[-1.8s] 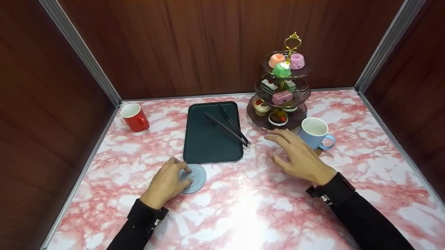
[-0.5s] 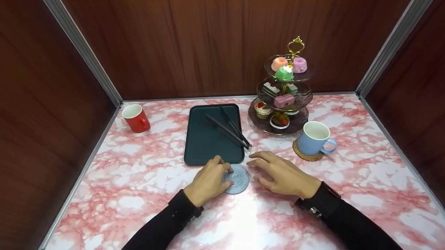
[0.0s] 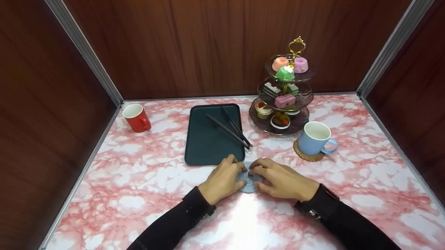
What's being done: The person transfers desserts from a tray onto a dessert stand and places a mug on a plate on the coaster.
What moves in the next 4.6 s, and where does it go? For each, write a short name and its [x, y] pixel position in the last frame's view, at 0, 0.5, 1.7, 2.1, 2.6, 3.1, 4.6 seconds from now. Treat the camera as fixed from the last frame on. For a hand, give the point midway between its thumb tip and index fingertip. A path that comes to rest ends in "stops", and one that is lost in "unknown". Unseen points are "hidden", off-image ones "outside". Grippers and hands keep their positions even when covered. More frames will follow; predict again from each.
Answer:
round light blue coaster: [249, 177] [258, 175] [271, 159] [272, 154] [273, 150] [272, 149] [275, 146]
left hand: [249, 174] [257, 173] [253, 162] [244, 159] [231, 153] [217, 145] [139, 121]
right hand: [256, 177] [264, 176] [277, 161] [278, 157] [280, 154] [278, 150] [263, 146]

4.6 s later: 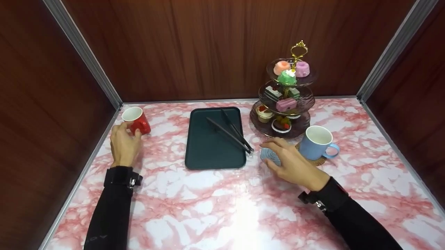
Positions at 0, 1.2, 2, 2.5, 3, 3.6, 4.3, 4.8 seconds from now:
red mug with white interior: [136, 121] [136, 120] [140, 121] [144, 126] [147, 128] [154, 131] [173, 125] [188, 125]
left hand: [139, 124] [133, 119] [139, 117] [144, 120] [149, 124] [155, 126] [175, 121] [192, 123]
right hand: [265, 151] [247, 149] [239, 149] [234, 151] [226, 152] [220, 152] [214, 146] [218, 138]

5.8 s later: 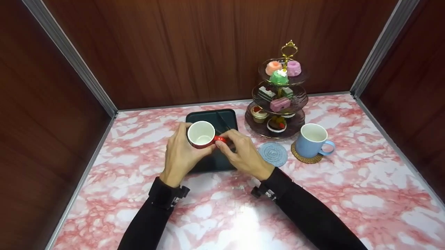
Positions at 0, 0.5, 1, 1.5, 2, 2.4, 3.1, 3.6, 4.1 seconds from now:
red mug with white interior: [202, 136] [210, 141] [219, 145] [225, 148] [233, 151] [241, 154] [251, 155] [263, 151] [270, 148]
left hand: [207, 134] [216, 139] [224, 144] [230, 147] [237, 150] [242, 153] [250, 155] [244, 152] [229, 145]
right hand: [222, 141] [228, 146] [236, 151] [243, 155] [253, 157] [260, 160] [271, 160] [282, 155] [289, 152]

